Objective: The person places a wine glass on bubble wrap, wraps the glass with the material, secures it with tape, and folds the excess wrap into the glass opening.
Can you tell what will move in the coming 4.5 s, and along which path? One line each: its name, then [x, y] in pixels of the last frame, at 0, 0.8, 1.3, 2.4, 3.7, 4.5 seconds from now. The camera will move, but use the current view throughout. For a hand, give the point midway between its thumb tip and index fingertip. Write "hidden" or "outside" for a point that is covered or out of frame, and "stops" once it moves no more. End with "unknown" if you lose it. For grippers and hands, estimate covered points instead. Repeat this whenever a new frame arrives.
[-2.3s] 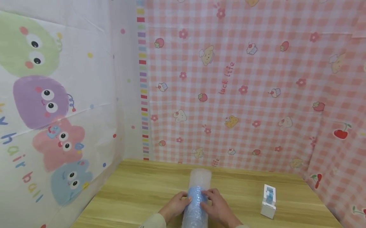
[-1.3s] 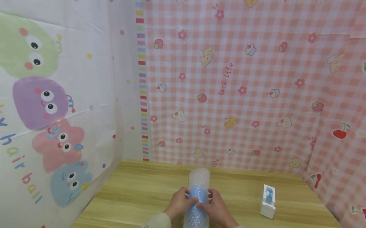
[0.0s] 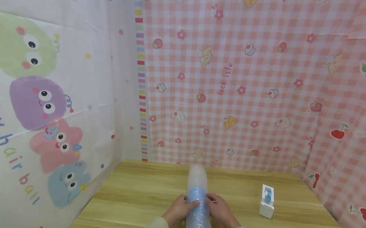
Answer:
right hand: [204, 193] [203, 191] [205, 193] [204, 193] [253, 189] unknown

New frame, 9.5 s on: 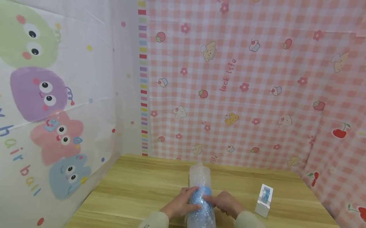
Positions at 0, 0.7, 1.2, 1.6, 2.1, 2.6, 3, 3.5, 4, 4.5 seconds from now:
blue glass in bubble wrap: [201, 199] [198, 199] [202, 195] [202, 190] [200, 185] [200, 183] [203, 183] [204, 182] [209, 185] [205, 186]
left hand: [198, 193] [192, 189] [192, 181] [192, 175] [194, 168] [196, 166] [198, 166] [201, 161] [206, 167] [204, 167]
right hand: [206, 197] [203, 198] [205, 189] [208, 179] [206, 177] [206, 171] [207, 165] [205, 163] [210, 165] [208, 166]

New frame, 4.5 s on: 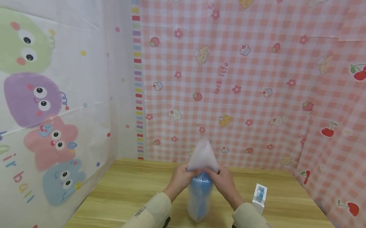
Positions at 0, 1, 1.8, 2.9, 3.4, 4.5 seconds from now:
blue glass in bubble wrap: [201, 187] [198, 190] [197, 193] [197, 196] [198, 197] hidden
left hand: [199, 168] [194, 171] [195, 173] [202, 183] [201, 188] unknown
right hand: [204, 167] [200, 172] [200, 173] [200, 183] [202, 190] unknown

